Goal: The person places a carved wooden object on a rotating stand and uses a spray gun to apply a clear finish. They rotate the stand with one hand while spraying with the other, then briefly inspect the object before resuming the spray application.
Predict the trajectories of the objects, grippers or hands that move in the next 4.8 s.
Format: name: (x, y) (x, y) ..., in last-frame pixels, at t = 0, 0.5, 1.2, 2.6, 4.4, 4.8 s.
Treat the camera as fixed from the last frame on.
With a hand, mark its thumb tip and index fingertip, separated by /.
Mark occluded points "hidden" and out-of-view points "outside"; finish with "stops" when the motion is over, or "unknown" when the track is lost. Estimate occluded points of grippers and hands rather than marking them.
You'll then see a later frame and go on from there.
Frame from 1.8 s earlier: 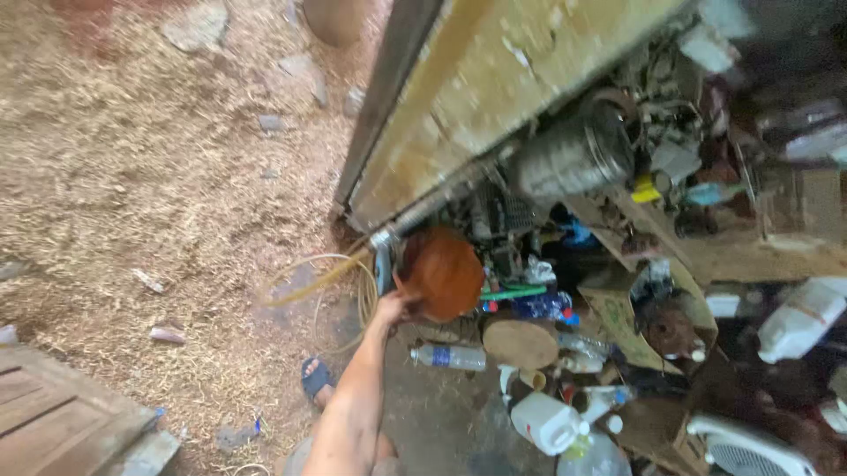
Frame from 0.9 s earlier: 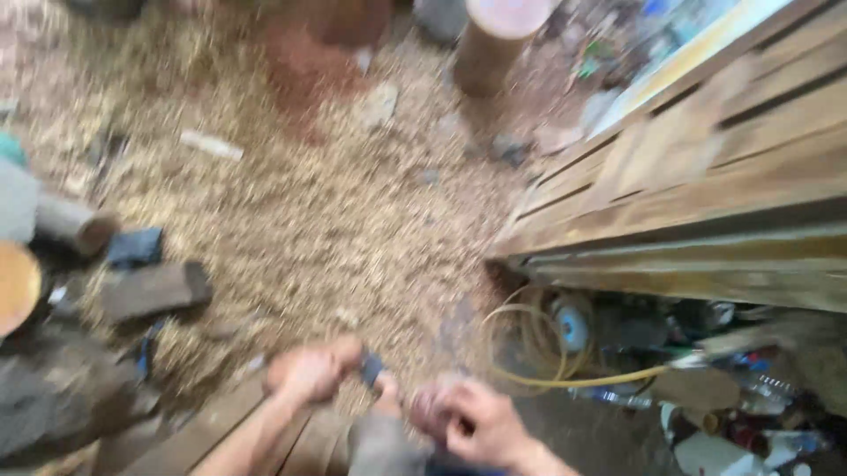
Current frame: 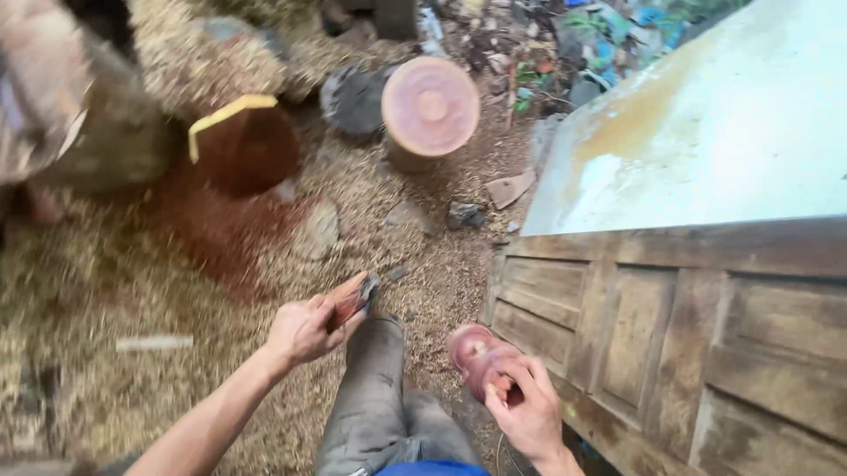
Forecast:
octagonal red wood slab: (349, 300) (417, 125) (410, 136) (395, 117) stops
carved wooden urn: (486, 362) (478, 333) (440, 223) (415, 156) (402, 106) (402, 106)
carved wooden urn: hidden hidden hidden hidden (413, 395) (328, 436)
left hand: (342, 334)/(332, 311) (396, 114)/(390, 112) (377, 137)/(370, 130) (439, 156)/(427, 111) (407, 360)/(421, 354) (306, 404)/(332, 385)
right hand: (488, 391)/(496, 372) (485, 329)/(500, 317) (442, 208)/(459, 196) (446, 206)/(481, 183) outside unknown

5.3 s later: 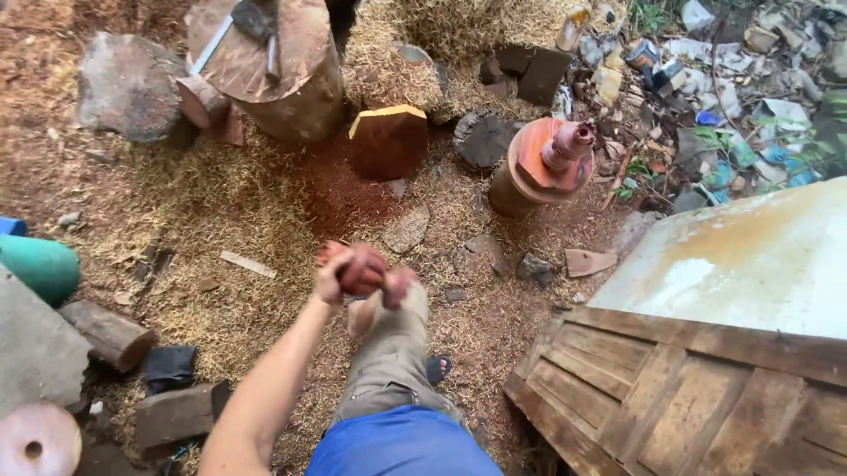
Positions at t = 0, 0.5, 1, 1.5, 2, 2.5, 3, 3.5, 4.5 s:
carved wooden urn: (364, 272) (217, 163) (128, 195) (102, 121) (189, 22) (261, 39) hidden hidden hidden
metal spray gun with cup: hidden hidden (304, 116) (289, 114) (427, 194) (571, 233) (632, 176) (588, 186) (552, 212)
round wooden turntable stand: (543, 172) (543, 172) (543, 172) (543, 172) (543, 172) (543, 172) (543, 172) (550, 159) (547, 153)
left hand: (345, 250)/(370, 256) (198, 153)/(217, 152) (116, 205)/(106, 202) (105, 136)/(84, 130) (204, 15)/(172, 15) (294, 82)/(276, 88) (545, 139)/(547, 173) (546, 140)/(537, 163) (505, 237)/(510, 241)

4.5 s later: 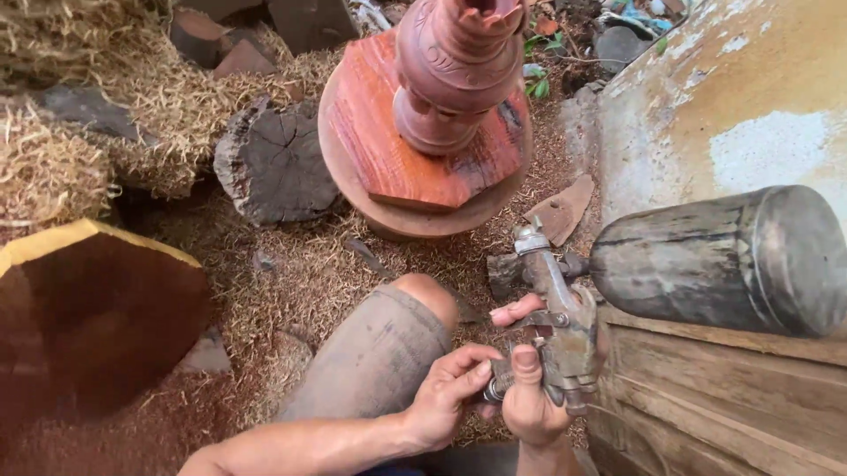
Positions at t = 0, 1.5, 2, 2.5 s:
carved wooden urn: (453, 69) (505, 69) (482, 168) (515, 178)
metal spray gun with cup: (582, 284) (611, 293) (642, 347) (632, 359)
left hand: (484, 365)/(500, 361) (491, 109)/(484, 12) (426, 158)/(462, 130) (445, 192)/(506, 144)
right hand: (518, 345)/(578, 299) (545, 355)/(598, 308) (588, 419)/(627, 374) (576, 429)/(618, 378)

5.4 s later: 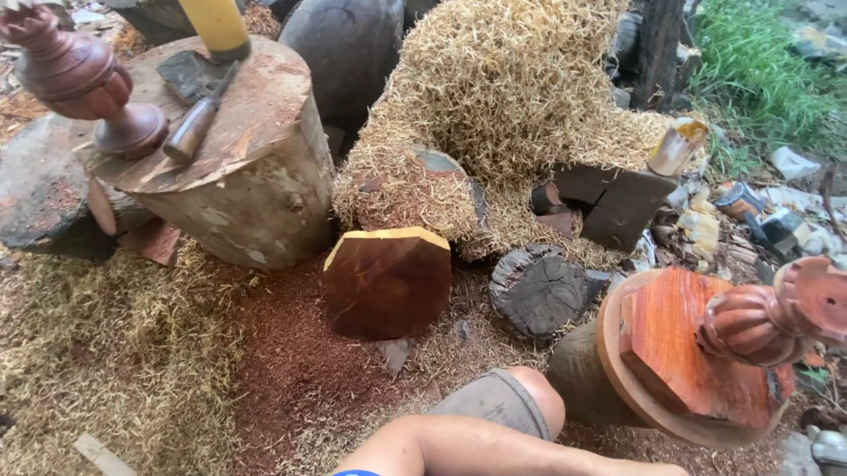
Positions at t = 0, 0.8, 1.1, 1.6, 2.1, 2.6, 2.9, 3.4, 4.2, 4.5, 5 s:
octagonal red wood slab: (701, 346) (701, 346) (701, 346) (701, 346) (701, 346) (701, 346) (688, 381) (691, 385) (688, 388) (690, 385) (690, 379)
carved wooden urn: (770, 317) (770, 317) (770, 317) (770, 317) (770, 317) (770, 317) (763, 354) (769, 359) (762, 364) (769, 363) (769, 360)
round wooden turntable stand: (686, 364) (686, 364) (686, 364) (686, 364) (686, 364) (686, 364) (682, 388) (689, 391) (684, 392) (684, 389) (684, 383)

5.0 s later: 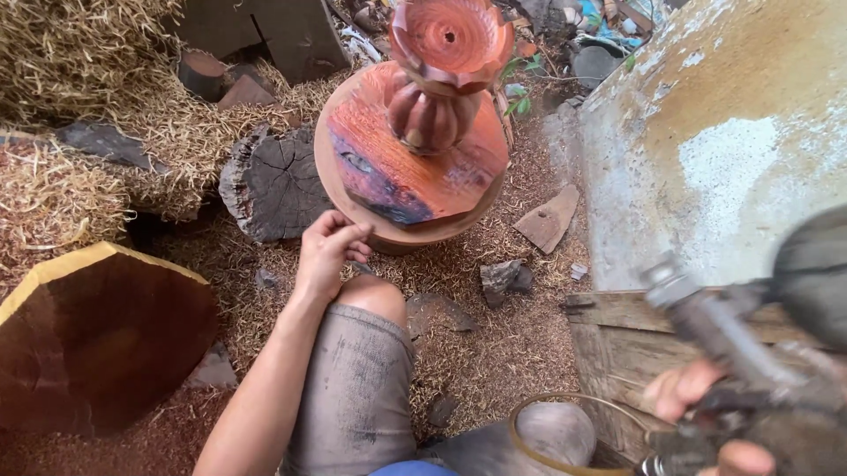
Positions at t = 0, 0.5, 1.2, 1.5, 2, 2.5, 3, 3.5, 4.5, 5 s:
carved wooden urn: (438, 79) (439, 81) (440, 81) (441, 85) (439, 85) (436, 91) (436, 95) (437, 94) (442, 99) (444, 100)
metal spray gun with cup: (741, 337) (665, 352) (677, 370) (801, 315) (627, 375) (714, 297) (684, 306) (680, 356) (781, 295) (760, 356)
left hand: (364, 223)/(361, 225) (335, 205)/(341, 209) (347, 219)/(349, 220) (344, 218)/(348, 216) (342, 219)/(347, 218) (356, 230)/(355, 230) (358, 228)/(357, 220) (390, 258)/(380, 256) (374, 234)/(364, 222) (386, 253)/(377, 248)
right hand: (737, 418)/(669, 391) (759, 393)/(647, 381) (774, 402)/(659, 431) outside/(749, 387) (716, 413)/(616, 429) (693, 391)/(733, 321) (685, 414)/(700, 335) (783, 391)/(684, 382) (813, 406)/(733, 374) (836, 468)/(743, 439)

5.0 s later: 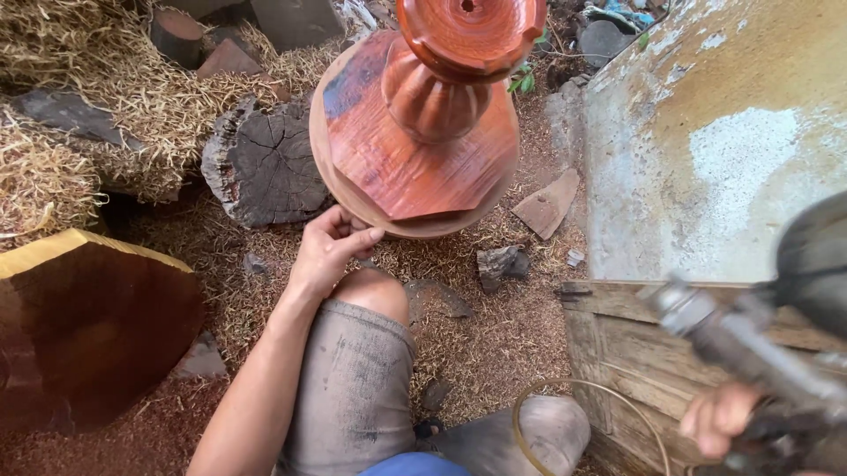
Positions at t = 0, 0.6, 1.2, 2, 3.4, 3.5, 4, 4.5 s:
octagonal red wood slab: (420, 132) (427, 133) (425, 131) (417, 130) (417, 121) (417, 115) (414, 129) (415, 131)
carved wooden urn: (447, 63) (461, 69) (464, 65) (450, 59) (450, 49) (446, 41) (448, 59) (447, 63)
metal spray gun with cup: (754, 344) (710, 365) (732, 353) (688, 368) (772, 280) (741, 284) (784, 290) (724, 358)
left hand: (378, 231)/(368, 226) (348, 199)/(350, 194) (366, 219)/(371, 216) (340, 207)/(343, 204) (355, 200)/(353, 196) (364, 208)/(360, 208) (343, 195)/(342, 190) (347, 201)/(347, 196)
right hand: (820, 453)/(730, 424) (780, 414)/(696, 428) (820, 422)/(713, 404) (766, 406)/(695, 437) (804, 392)/(734, 348) (779, 418)/(714, 366) (841, 396)/(747, 359) (761, 438)/(716, 423)

